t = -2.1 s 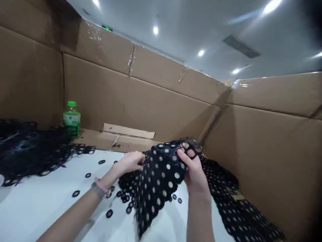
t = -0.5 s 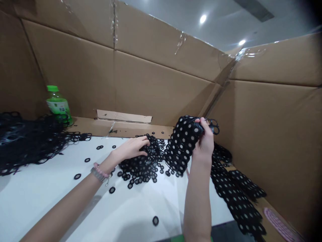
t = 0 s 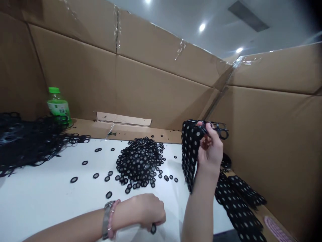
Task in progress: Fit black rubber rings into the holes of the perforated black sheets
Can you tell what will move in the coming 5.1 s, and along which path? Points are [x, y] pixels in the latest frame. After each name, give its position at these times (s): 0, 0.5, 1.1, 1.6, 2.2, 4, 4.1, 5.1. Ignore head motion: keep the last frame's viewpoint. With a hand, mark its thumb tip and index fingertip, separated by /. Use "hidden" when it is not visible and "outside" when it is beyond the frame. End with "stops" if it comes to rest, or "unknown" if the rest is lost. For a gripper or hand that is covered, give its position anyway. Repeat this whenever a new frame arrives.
perforated black rubber sheet: [193, 146] [175, 130] [164, 144] [136, 188] [145, 195] hidden outside [123, 237]
left hand: [149, 230]/[151, 226] [143, 175]/[146, 173] [141, 150]/[139, 156] [135, 161]/[140, 175] [147, 157]/[145, 172] [146, 146]/[138, 153] [146, 152]/[139, 156] [133, 187]/[120, 202]
right hand: [207, 125]/[208, 125] [183, 130]/[189, 121] [155, 150]/[164, 136] [222, 181]/[201, 175] [162, 170]/[164, 167] unknown

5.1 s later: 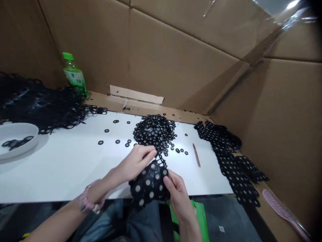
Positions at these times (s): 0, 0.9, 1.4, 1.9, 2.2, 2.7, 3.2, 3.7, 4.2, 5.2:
perforated black rubber sheet: [150, 184] [165, 201] [157, 188] [164, 188] [165, 182] [172, 210] [159, 178] [168, 189] [165, 188] [164, 187]
left hand: [155, 151]/[145, 161] [176, 175]/[161, 181] [168, 164]/[157, 170] [147, 125]/[142, 131] [151, 133]/[143, 136] [181, 189]/[169, 182] [164, 152]/[155, 161] [147, 125]/[141, 130] [167, 158]/[158, 154] [147, 136]/[139, 140]
right hand: [164, 177]/[157, 177] [173, 173]/[170, 171] [170, 184]/[167, 173] [181, 179]/[175, 172] [180, 179]/[175, 175] [176, 175]/[177, 179] [171, 175]/[166, 168] [183, 176]/[184, 182] [175, 170]/[182, 180] [176, 177]/[174, 179]

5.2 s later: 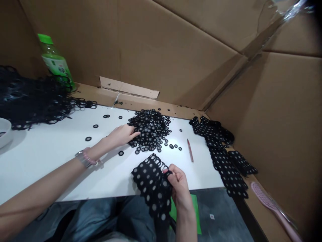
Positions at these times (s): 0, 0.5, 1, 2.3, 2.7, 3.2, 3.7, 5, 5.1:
perforated black rubber sheet: [154, 184] [160, 195] [149, 188] [151, 183] [155, 182] [156, 187] [164, 197] [157, 184] [156, 186]
left hand: [139, 132]/[130, 136] [167, 188]/[158, 185] [157, 166]/[147, 169] [156, 150]/[145, 158] [135, 131]/[126, 136] [160, 164]/[153, 164] [170, 181]/[157, 178] [149, 147]/[145, 148] [161, 164]/[156, 166]
right hand: [167, 174]/[165, 176] [164, 168]/[166, 172] [163, 176]/[161, 163] [164, 173]/[164, 158] [170, 171]/[171, 154] [169, 168]/[171, 153] [171, 172]/[173, 159] [164, 167]/[161, 156] [162, 167]/[161, 151]

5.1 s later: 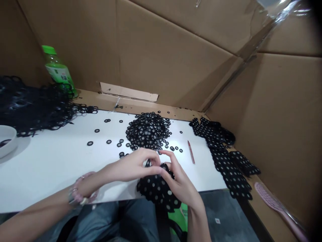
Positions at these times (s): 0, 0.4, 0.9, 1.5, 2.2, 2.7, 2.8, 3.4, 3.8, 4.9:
perforated black rubber sheet: [157, 189] [158, 191] [155, 186] [153, 186] [154, 189] [155, 184] [155, 183] [159, 192] [161, 173] [148, 140]
left hand: [161, 166]/[156, 168] [163, 169]/[159, 173] [160, 160]/[155, 169] [157, 165]/[157, 171] [158, 166]/[157, 171] [161, 169]/[164, 163] [158, 166]/[163, 159] [160, 177]/[158, 175] [160, 149]/[162, 150] [149, 122]/[148, 123]
right hand: [162, 170]/[160, 153] [158, 178]/[162, 164] [162, 169]/[161, 178] [164, 171]/[161, 175] [165, 167]/[160, 173] [159, 169]/[155, 169] [160, 170]/[156, 174] [162, 178]/[156, 172] [162, 152]/[157, 151] [161, 113]/[154, 112]

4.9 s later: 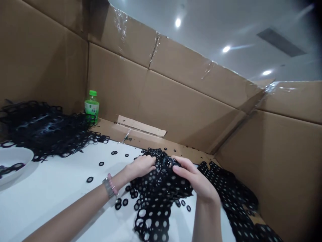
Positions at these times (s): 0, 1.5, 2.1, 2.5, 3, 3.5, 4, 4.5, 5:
perforated black rubber sheet: [158, 198] outside outside outside outside outside outside outside outside
black rubber ring: hidden hidden hidden hidden hidden [103, 231] outside stops
left hand: [156, 164]/[155, 164] [116, 218]/[113, 228] outside outside outside [110, 226]/[111, 229] outside [126, 241]/outside outside
right hand: [174, 166]/[167, 163] outside outside outside outside outside outside outside outside

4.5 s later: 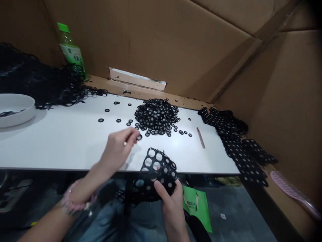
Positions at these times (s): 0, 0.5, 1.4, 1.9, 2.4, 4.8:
perforated black rubber sheet: [152, 178] [159, 173] [167, 172] [157, 180] [161, 176] [164, 178]
left hand: [142, 141]/[142, 147] [154, 160]/[158, 156] [160, 172]/[160, 173] [145, 122]/[147, 124] [159, 180]/[164, 172] [132, 125]/[130, 128]
right hand: [156, 180]/[164, 172] [164, 170]/[165, 161] [159, 179]/[173, 163] [163, 181]/[166, 167] [160, 179]/[168, 163] [166, 184]/[179, 169]

